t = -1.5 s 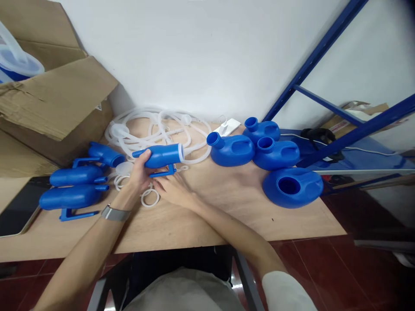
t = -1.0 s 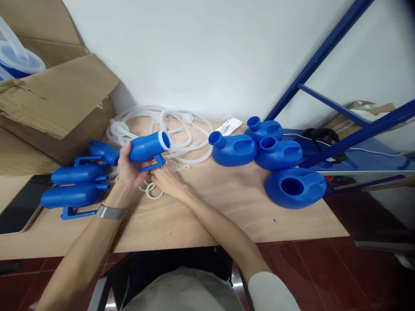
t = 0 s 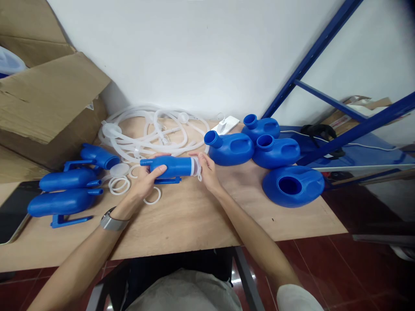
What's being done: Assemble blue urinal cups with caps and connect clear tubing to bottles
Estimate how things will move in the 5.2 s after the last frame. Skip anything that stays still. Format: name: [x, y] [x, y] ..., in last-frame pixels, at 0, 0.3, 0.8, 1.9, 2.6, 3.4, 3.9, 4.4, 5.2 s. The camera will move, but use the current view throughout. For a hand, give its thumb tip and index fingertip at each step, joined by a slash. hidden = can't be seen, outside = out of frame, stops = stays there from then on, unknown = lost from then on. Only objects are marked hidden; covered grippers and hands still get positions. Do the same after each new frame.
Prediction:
blue urinal cup with handle: [171, 167] [177, 172] [175, 173] [181, 163] [179, 178] [176, 180] stops
translucent cap with tether: [196, 167] [201, 171] [199, 173] [203, 162] [198, 174] stops
left hand: [168, 165]/[165, 152] [180, 180]/[175, 161] [179, 176]/[173, 162] [172, 169]/[171, 155] [183, 186]/[180, 168] [179, 185]/[175, 170] stops
right hand: [198, 154]/[188, 156] [203, 152]/[188, 154] [206, 157]/[186, 154] [200, 156]/[196, 152] [201, 169]/[189, 161] [191, 179]/[181, 161] [191, 167]/[190, 177] [192, 167]/[191, 169] [187, 172]/[187, 172]

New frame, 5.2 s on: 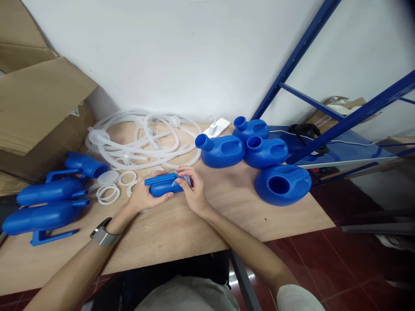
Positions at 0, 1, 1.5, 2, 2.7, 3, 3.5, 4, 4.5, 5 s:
right hand: [177, 177]/[178, 177] [187, 174]/[177, 172] [183, 177]/[175, 174] [179, 178]/[175, 175] [182, 181]/[176, 170] [182, 181]/[172, 170] [183, 181]/[171, 167] [181, 178]/[176, 172] [182, 176]/[174, 167] [180, 175]/[177, 173]

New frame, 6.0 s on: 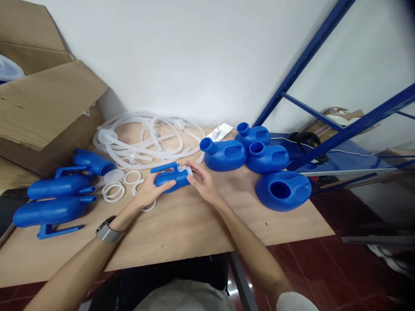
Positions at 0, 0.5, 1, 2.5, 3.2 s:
blue urinal cup with handle: [172, 179] [181, 174] [185, 169] [183, 169] [190, 165]
translucent cap with tether: [189, 174] [197, 166] [204, 166] [203, 171] [208, 169]
left hand: [177, 180]/[173, 171] [176, 176]/[176, 166] [162, 166]/[160, 165] [164, 163]/[163, 165] [151, 141]/[161, 143]
right hand: [187, 176]/[185, 161] [188, 172]/[193, 157] [193, 170]/[202, 160] [191, 171]/[194, 166] [197, 166]/[200, 162]

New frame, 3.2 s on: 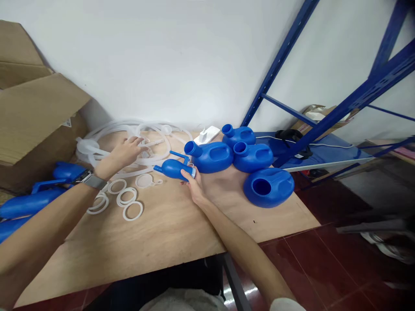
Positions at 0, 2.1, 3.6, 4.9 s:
blue urinal cup with handle: [175, 169] [171, 171] [179, 176] [186, 169]
translucent cap with tether: [194, 172] [189, 172] [200, 173] [206, 169]
clear flexible tube: [141, 143] [131, 153] [128, 157] [129, 152]
left hand: [136, 149]/[147, 150] [119, 161]/[126, 156] [156, 184]/[151, 190] [158, 174]/[159, 174]
right hand: [182, 170]/[186, 165] [178, 172]/[183, 167] [187, 176]/[192, 167] [195, 170]/[200, 162]

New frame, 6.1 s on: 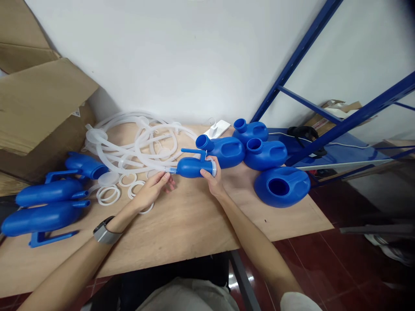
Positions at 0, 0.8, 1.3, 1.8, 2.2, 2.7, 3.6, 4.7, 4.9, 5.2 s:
blue urinal cup with handle: [193, 167] [190, 175] [190, 176] [186, 171] [189, 169] [189, 167] [162, 182] [153, 203] [151, 206] [150, 209]
translucent cap with tether: [213, 168] [210, 180] [210, 181] [206, 174] [210, 171] [209, 169] [182, 185] [168, 217] [165, 220] [164, 222]
clear flexible tube: [139, 147] [142, 148] [141, 148] [136, 147] [138, 145] [135, 145] [128, 118] [139, 116] [149, 116] [147, 117]
left hand: [173, 172]/[172, 182] [175, 178]/[165, 187] [176, 179]/[163, 187] [175, 176]/[167, 187] [176, 175]/[167, 186] [173, 174]/[173, 183] [117, 154]/[117, 150] [128, 152]/[127, 145] [130, 158]/[128, 147] [122, 162]/[120, 150]
right hand: [201, 170]/[205, 161] [193, 184]/[202, 170] [193, 185]/[201, 172] [193, 172]/[200, 165] [196, 173]/[204, 164] [198, 169]/[201, 162] [181, 184]/[180, 170] [184, 174]/[183, 168] [189, 168]/[199, 153] [184, 171]/[194, 153]

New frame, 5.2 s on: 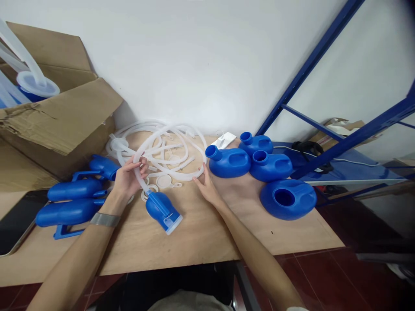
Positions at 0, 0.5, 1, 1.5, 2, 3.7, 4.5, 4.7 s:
blue urinal cup with handle: [162, 211] [164, 202] [163, 205] [162, 204] [163, 205] [181, 202] stops
translucent cap with tether: [174, 225] [178, 213] [176, 216] [175, 215] [176, 216] [194, 213] stops
clear flexible tube: [165, 128] [158, 124] [176, 108] [185, 108] [202, 101] [187, 123] [189, 124] [195, 119]
left hand: [141, 165]/[140, 155] [134, 159]/[132, 153] [139, 160]/[135, 150] [138, 158]/[133, 152] [139, 158]/[134, 153] [147, 158]/[146, 159] [146, 156]/[144, 158] [147, 155]/[147, 153]
right hand: [193, 178]/[202, 162] [187, 176]/[187, 162] [188, 169]/[185, 155] [203, 168]/[206, 163] [230, 161]/[231, 150] unknown

